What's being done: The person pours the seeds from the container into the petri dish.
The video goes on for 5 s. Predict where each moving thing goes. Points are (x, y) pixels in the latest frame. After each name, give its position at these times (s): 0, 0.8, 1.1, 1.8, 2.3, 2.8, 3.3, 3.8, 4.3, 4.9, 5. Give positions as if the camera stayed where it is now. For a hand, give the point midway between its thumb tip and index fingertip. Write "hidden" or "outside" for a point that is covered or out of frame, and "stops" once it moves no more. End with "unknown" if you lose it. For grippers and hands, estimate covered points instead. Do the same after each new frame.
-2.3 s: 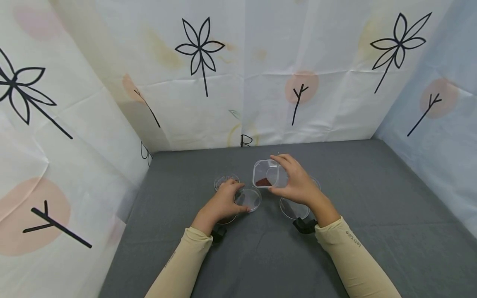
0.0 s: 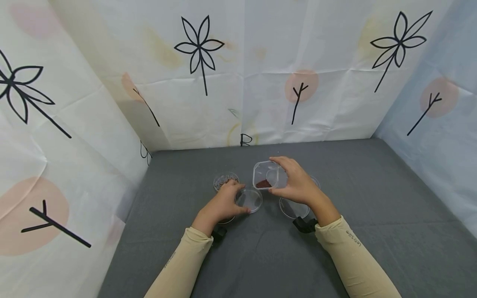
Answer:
clear plastic seed container: (269, 175) (269, 178) (269, 179) (266, 182) (264, 184) (262, 185) (259, 186) (258, 187) stops
right hand: (268, 175) (268, 177) (268, 178) (266, 182) (263, 183) (261, 184) (258, 185) stops

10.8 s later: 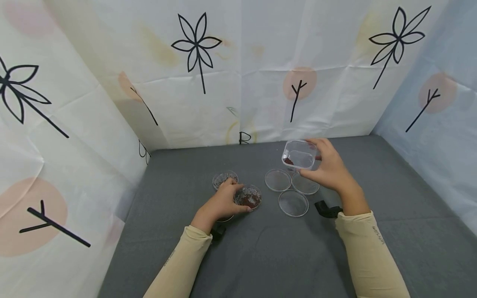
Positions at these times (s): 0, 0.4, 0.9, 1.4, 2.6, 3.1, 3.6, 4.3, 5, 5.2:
clear plastic seed container: (300, 156) (316, 154) (327, 156) (328, 158) (325, 157) (324, 157) (327, 160) (329, 162) stops
right hand: (302, 155) (319, 151) (331, 153) (333, 155) (329, 155) (328, 155) (331, 156) (334, 159) stops

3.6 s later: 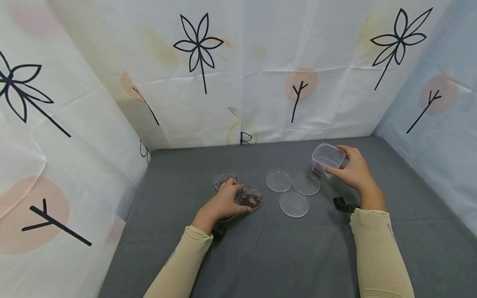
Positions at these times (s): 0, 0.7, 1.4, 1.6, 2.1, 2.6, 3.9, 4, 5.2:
right hand: (332, 157) (335, 159) (336, 162) (336, 162) (336, 162) (334, 154) (297, 206) stops

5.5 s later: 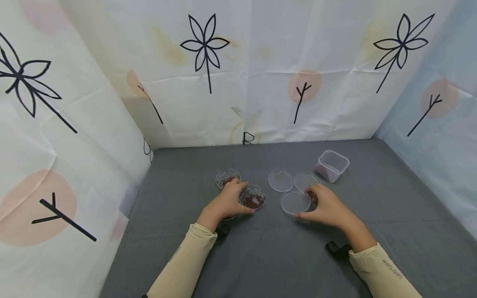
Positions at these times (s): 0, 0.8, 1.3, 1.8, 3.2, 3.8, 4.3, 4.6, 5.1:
clear petri dish lid: (295, 203) (280, 199) (262, 197) (252, 196) stops
left hand: (251, 198) (251, 198) (249, 196) (242, 195) (238, 198) (230, 205) (223, 208) stops
right hand: (300, 206) (280, 196) (257, 198) (249, 200) (248, 202) (269, 187) (283, 178) stops

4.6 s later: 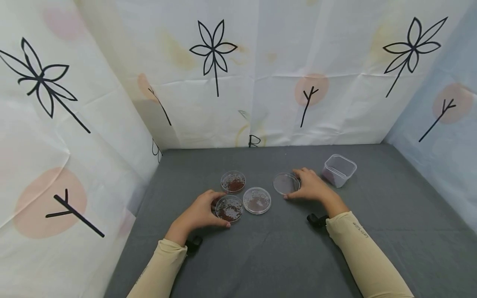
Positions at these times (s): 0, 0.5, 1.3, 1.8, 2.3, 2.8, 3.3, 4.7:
clear petri dish lid: (287, 184) (286, 182) (283, 179) (254, 196) (232, 207) (227, 209) stops
right hand: (288, 184) (288, 182) (280, 177) (245, 197) (228, 211) (223, 216) (222, 216) (265, 191)

